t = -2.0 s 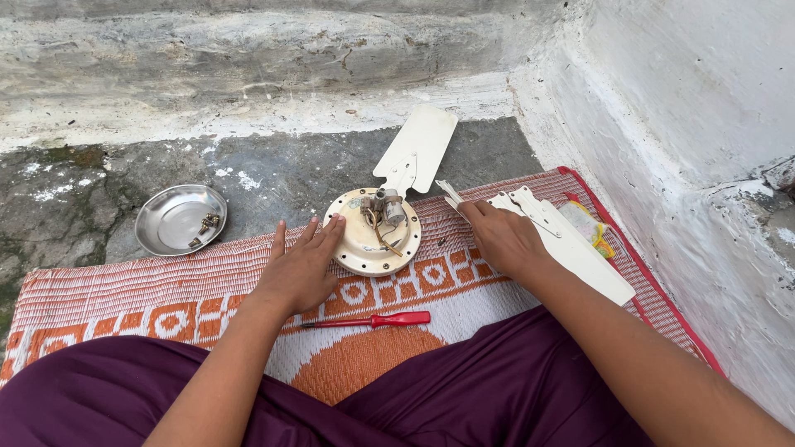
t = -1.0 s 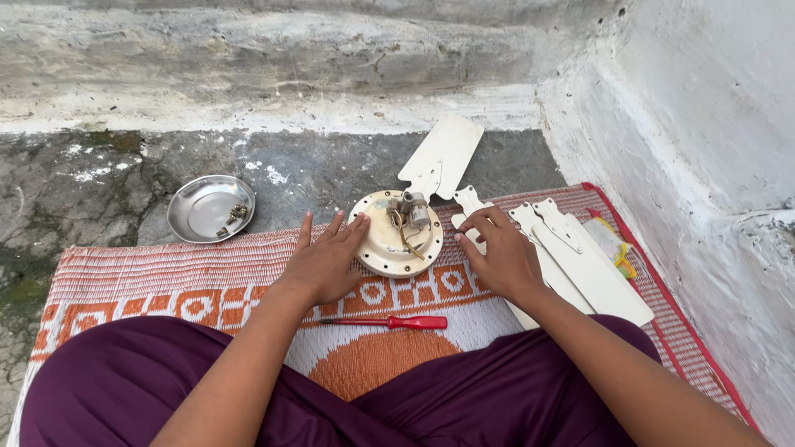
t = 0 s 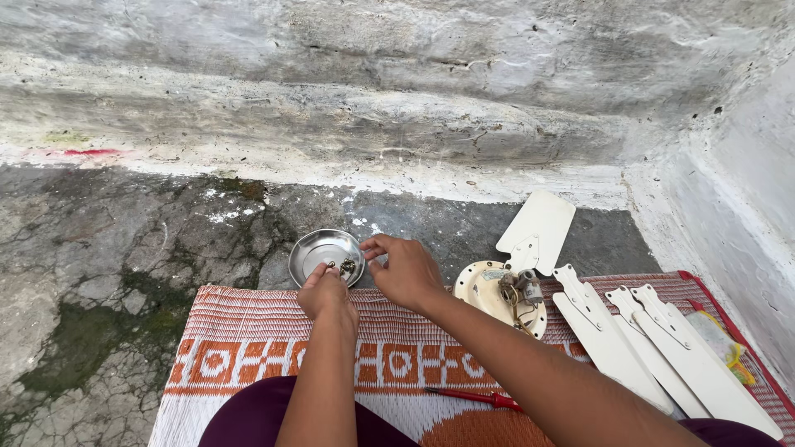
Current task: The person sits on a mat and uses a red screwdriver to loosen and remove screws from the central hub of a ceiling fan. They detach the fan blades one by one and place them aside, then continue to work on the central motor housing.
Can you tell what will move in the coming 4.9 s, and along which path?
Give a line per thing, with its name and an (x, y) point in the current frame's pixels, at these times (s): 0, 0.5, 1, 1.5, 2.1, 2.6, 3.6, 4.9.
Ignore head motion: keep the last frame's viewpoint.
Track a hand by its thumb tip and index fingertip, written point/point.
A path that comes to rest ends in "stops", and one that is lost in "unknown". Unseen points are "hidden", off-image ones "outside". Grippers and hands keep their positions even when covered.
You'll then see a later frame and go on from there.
white fan blade: (610, 341) (610, 341) (610, 341) (610, 341) (612, 349) (677, 328) (724, 365) (739, 396)
left hand: (334, 268)/(329, 263) (368, 262)/(368, 248) (498, 317)/(511, 294) (625, 375)/(600, 341) (606, 359)/(586, 346) (641, 330)/(626, 317) (627, 351)/(641, 330) (451, 290)/(451, 277)
right hand: (375, 266)/(363, 253) (424, 272)/(411, 263) (564, 304)/(548, 295) (618, 348)/(619, 323) (602, 370)/(620, 334) (694, 316)/(696, 309) (706, 341)/(688, 315) (539, 316)/(539, 317)

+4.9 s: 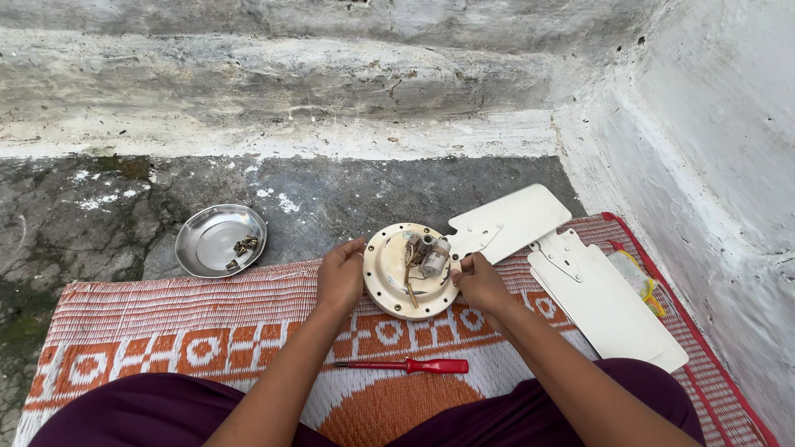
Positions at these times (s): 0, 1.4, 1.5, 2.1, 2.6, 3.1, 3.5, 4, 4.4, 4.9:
red screwdriver: (409, 365) (523, 256) (515, 258) (501, 255) (480, 253) (490, 254) (476, 268) stops
left hand: (357, 255)/(361, 240) (360, 278)/(369, 255) (360, 276)/(369, 254) (365, 274)/(373, 253) (367, 294)/(373, 243) (371, 295)/(372, 244) stops
right hand: (453, 271)/(455, 271) (528, 227)/(535, 242) (521, 229)/(528, 246) (503, 233)/(515, 244) (483, 255)/(481, 246) (504, 256)/(496, 246) (504, 252)/(496, 248) (489, 272)/(503, 264) (495, 262)/(521, 270) (502, 263)/(516, 256)

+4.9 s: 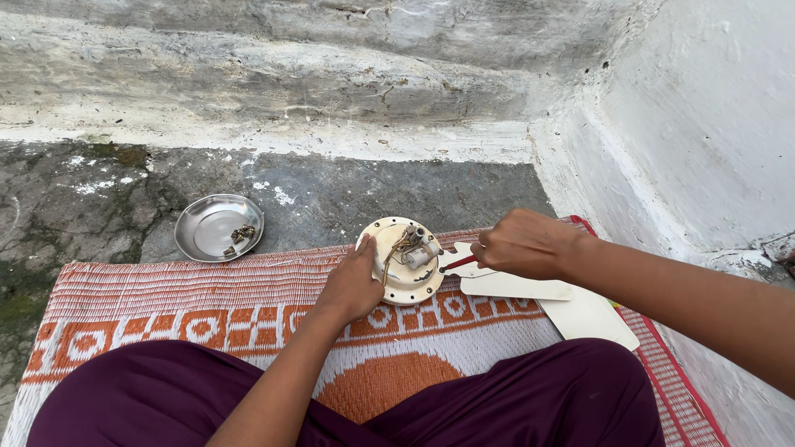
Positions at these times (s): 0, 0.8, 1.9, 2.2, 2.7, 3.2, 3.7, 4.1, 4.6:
red screwdriver: (468, 260) (468, 252) (479, 252) (475, 246) (481, 247) (482, 242) (475, 255) (472, 258) (482, 263)
right hand: (488, 253)/(500, 248) (485, 244)/(488, 241) (491, 240)/(500, 240) (486, 245)/(482, 234) (512, 237)/(497, 236) (516, 228)/(489, 227) (483, 261)/(479, 248) (485, 257)/(508, 256) (495, 257)/(504, 257)

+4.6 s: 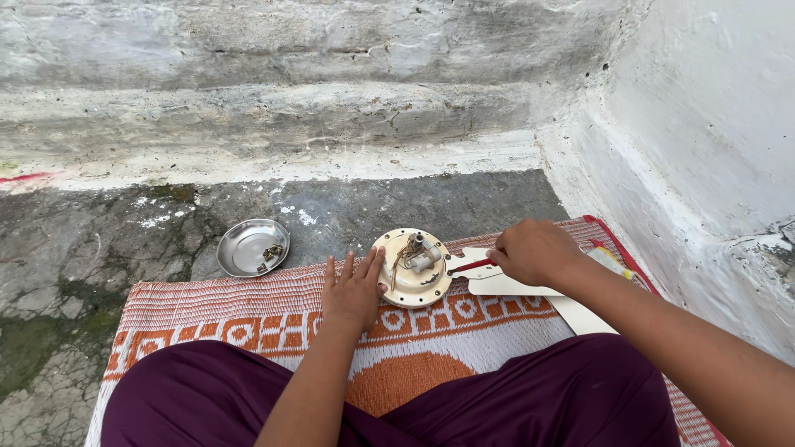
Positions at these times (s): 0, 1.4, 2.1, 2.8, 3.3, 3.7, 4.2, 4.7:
right hand: (492, 257)/(502, 257) (494, 249)/(487, 242) (488, 261)/(497, 246) (488, 261)/(495, 247) (486, 264)/(489, 247) (484, 257)/(511, 250) (483, 249)/(488, 244) (480, 255)/(504, 250)

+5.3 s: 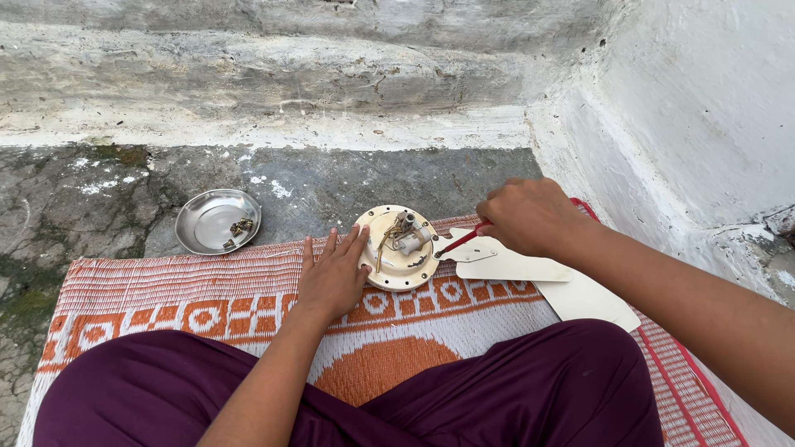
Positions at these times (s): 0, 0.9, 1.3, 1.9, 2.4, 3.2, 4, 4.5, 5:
red screwdriver: (470, 236) (482, 236) (483, 241) (484, 244) (474, 245) (483, 243) (486, 273) (471, 329) (471, 329)
right hand: (483, 235)/(494, 223) (498, 232)/(492, 227) (495, 235)/(494, 234) (486, 252)/(501, 243) (487, 250)/(503, 242) (501, 245)/(492, 237) (501, 288)/(488, 269) (461, 301)/(458, 297) (437, 261)/(439, 253)

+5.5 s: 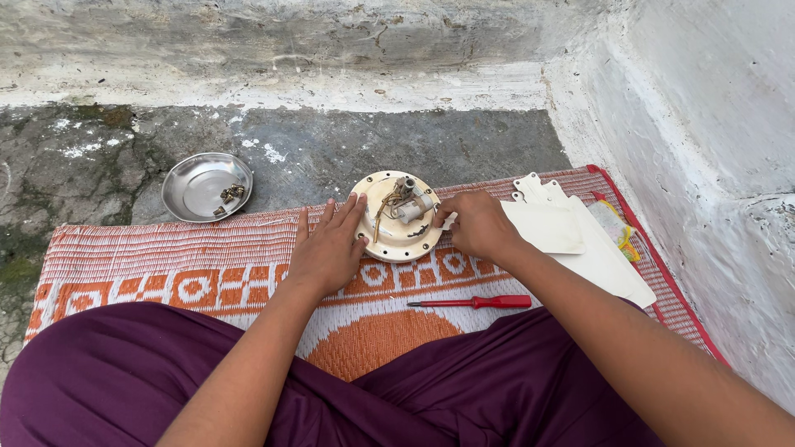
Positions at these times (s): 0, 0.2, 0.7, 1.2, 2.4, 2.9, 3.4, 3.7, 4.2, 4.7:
left hand: (363, 240)/(363, 198) (363, 241)/(362, 198) (363, 240)/(363, 198) (361, 239)/(361, 196) (361, 239)/(361, 196) (361, 239)/(361, 197) (359, 240)/(359, 196) (361, 241)/(361, 197) (362, 248)/(360, 202) (351, 229)/(355, 189)
right hand: (455, 226)/(439, 223) (443, 226)/(448, 224) (446, 232)/(441, 216) (443, 225)/(445, 220) (443, 229)/(448, 223) (452, 232)/(435, 225) (450, 229)/(446, 213) (458, 233)/(451, 223) (454, 289)/(459, 279) (438, 220)/(434, 213)

